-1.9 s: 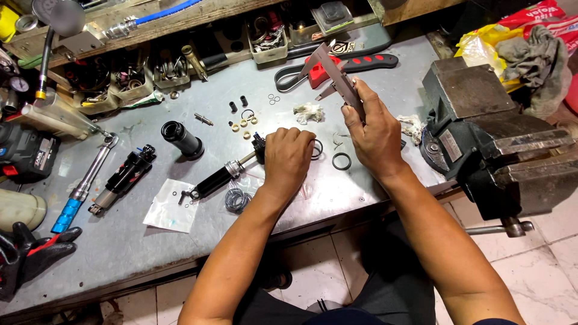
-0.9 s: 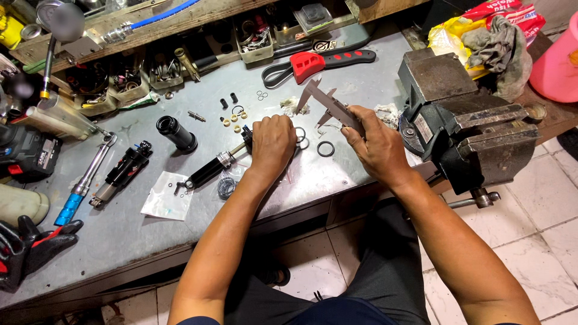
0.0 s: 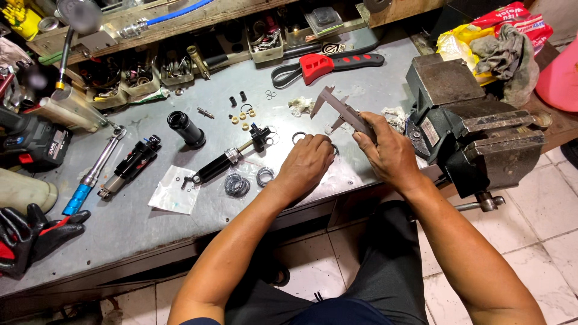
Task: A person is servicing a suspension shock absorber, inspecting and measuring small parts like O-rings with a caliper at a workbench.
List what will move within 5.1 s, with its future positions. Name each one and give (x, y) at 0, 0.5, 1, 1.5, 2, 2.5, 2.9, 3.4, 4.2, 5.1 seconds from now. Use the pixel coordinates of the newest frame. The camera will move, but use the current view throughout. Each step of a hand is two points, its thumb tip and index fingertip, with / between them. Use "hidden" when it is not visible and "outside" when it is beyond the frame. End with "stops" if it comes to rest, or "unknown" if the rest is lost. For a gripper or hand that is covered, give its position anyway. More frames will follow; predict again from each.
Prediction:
steel vernier caliper: (350, 116) (353, 121) (323, 145) (330, 133) (341, 122) (329, 130) (320, 138) (324, 136) stops
black rubber O-ring: (299, 138) hidden hidden hidden hidden (285, 111) (288, 118) (292, 123) stops
black rubber O-ring: (332, 150) (316, 136) (298, 121) (314, 138) (329, 155) stops
left hand: (334, 155)/(328, 154) (318, 138)/(316, 137) (288, 115)/(298, 115) (311, 135)/(311, 135) (307, 146)/(300, 143) (282, 117)/(281, 117) (279, 115)/(286, 112) (284, 117)/(290, 114) stops
right hand: (358, 134)/(362, 117) (361, 141)/(366, 122) (335, 154)/(329, 137) (338, 145)/(336, 126) (349, 135)/(349, 119) (338, 141)/(335, 125) (330, 145)/(333, 135) (332, 143)/(340, 136) (327, 143)/(348, 137) (327, 143)/(345, 137)

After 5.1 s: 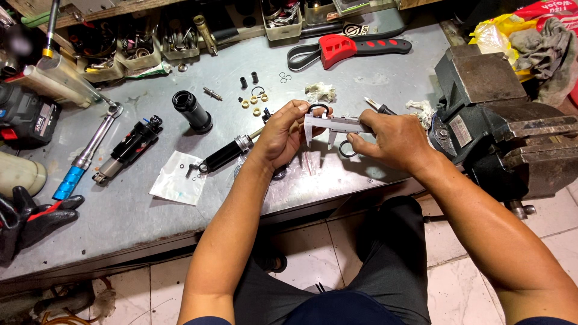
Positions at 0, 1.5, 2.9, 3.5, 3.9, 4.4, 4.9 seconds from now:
steel vernier caliper: (345, 125) (346, 126) (370, 125) (353, 131) (354, 129) (355, 129) (354, 135)
black rubber O-ring: (318, 111) (317, 111) hidden (325, 109) (328, 109) stops
left hand: (305, 105)/(310, 105) (306, 104)/(312, 103) (350, 156)/(343, 149) (311, 102)/(316, 106) (315, 103)/(321, 107) (312, 103)/(323, 103) (322, 110)/(323, 107)
right hand: (349, 136)/(368, 130) (349, 136)/(367, 128) (373, 136)/(389, 129) (359, 142)/(375, 134) (359, 140)/(375, 134) (359, 139)/(376, 134) (359, 144)/(365, 126)

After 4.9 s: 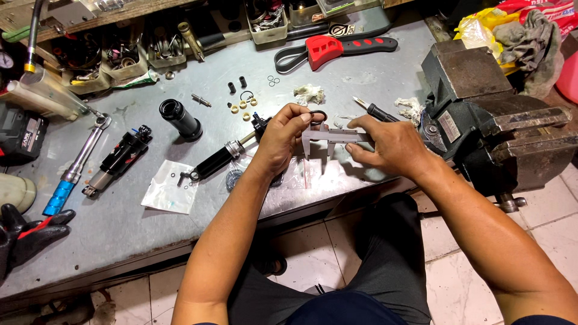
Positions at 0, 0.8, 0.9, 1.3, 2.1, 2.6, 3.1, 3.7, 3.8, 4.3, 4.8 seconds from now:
steel vernier caliper: (343, 137) (367, 117) (368, 117) (366, 115) (379, 137) stops
black rubber O-ring: (317, 117) (280, 131) (280, 145) (299, 155) (328, 157) (324, 150) (325, 152) (245, 183) (236, 181) (231, 185) (228, 187)
left hand: (309, 114)/(311, 111) (271, 123)/(274, 122) (274, 136)/(275, 134) (295, 149)/(295, 147) outside outside (244, 186)/(220, 178) (222, 180)/(221, 172) (221, 181)/(221, 170) (224, 184)/(222, 166) (224, 184)/(221, 170)
right hand: (349, 147)/(354, 128) (366, 125)/(387, 125) (367, 125)/(387, 123) (372, 124)/(387, 117) (331, 164)/(334, 162) (325, 159)/(327, 154) (322, 159)/(324, 155) (244, 185)/(236, 167) (235, 184)/(227, 166) (231, 186)/(225, 170) (233, 187)/(227, 172)

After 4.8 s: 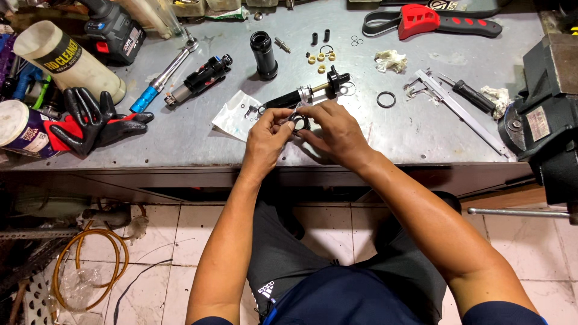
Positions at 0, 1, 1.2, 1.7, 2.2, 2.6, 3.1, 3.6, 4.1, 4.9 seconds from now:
black rubber O-ring: (299, 123) (299, 124) (298, 123) (303, 127) (387, 99) (401, 115) (404, 117) stops
clear bag of many O-rings: (295, 125) (297, 127) (296, 127) (299, 129) (301, 129) (310, 131) (311, 133) (305, 148) stops
clear zip bag of a few O-rings: (348, 132) (348, 132) (348, 132) (348, 132) (348, 132) (348, 132) (348, 132) (352, 151) (358, 145) (346, 159)
left hand: (290, 125)/(290, 112) (289, 123)/(289, 111) (288, 122)/(289, 110) (294, 124)/(293, 111) (292, 123)/(294, 114) (293, 125)/(296, 116) (300, 127)/(298, 116) (304, 155)/(301, 142) (354, 131)/(350, 125) (338, 139)/(335, 136)
right hand: (299, 128)/(299, 111) (309, 120)/(310, 118) (309, 119)/(309, 117) (307, 118)/(311, 117) (385, 93)/(388, 92) (406, 109)/(410, 106) (375, 146)/(377, 129) (381, 161)/(375, 152) (359, 130)/(359, 122) (356, 139)/(356, 137)

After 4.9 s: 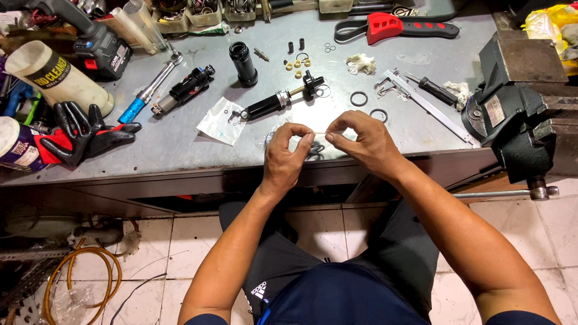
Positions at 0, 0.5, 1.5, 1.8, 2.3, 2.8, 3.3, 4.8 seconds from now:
clear bag of many O-rings: (270, 140) (270, 140) (270, 140) (279, 148) (287, 142) (290, 182) (283, 181) hidden
clear zip bag of a few O-rings: (316, 149) (320, 150) (322, 136) (348, 129) (318, 162) (311, 180) (301, 180) hidden
dark workbench drawer: (298, 177) (298, 177) (298, 177) (298, 177) (298, 177) (298, 177) (223, 192) (206, 227)
left hand: (312, 134)/(310, 132) (320, 135)/(317, 135) (297, 129)/(295, 122) (287, 155)/(283, 134) (273, 134)/(289, 122) (313, 177)/(311, 163) (282, 204)/(286, 200) (245, 247)/(255, 237)
right hand: (329, 133)/(329, 132) (330, 133)/(333, 132) (345, 122)/(351, 124) (363, 117)/(367, 118) (334, 133)/(336, 133) (309, 164)/(311, 158) (314, 164)/(318, 169) (237, 215)/(233, 210)

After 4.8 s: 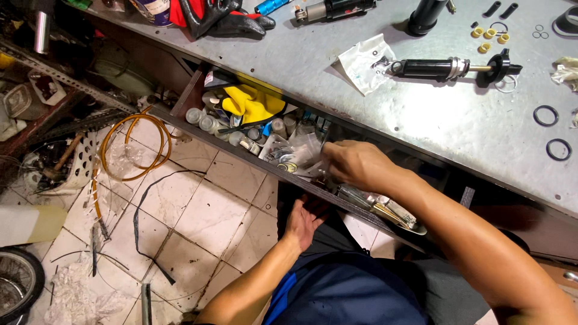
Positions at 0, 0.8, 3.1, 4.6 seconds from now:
black shock damper with shaft: (454, 69) (454, 69) (454, 69) (481, 66)
left hand: (304, 195)/(316, 191) (310, 193)/(320, 190) (400, 210)/(400, 211) (472, 80)/(486, 49)
right hand: (330, 168)/(327, 160) (363, 173)/(358, 163) (506, 246)/(513, 241) outside

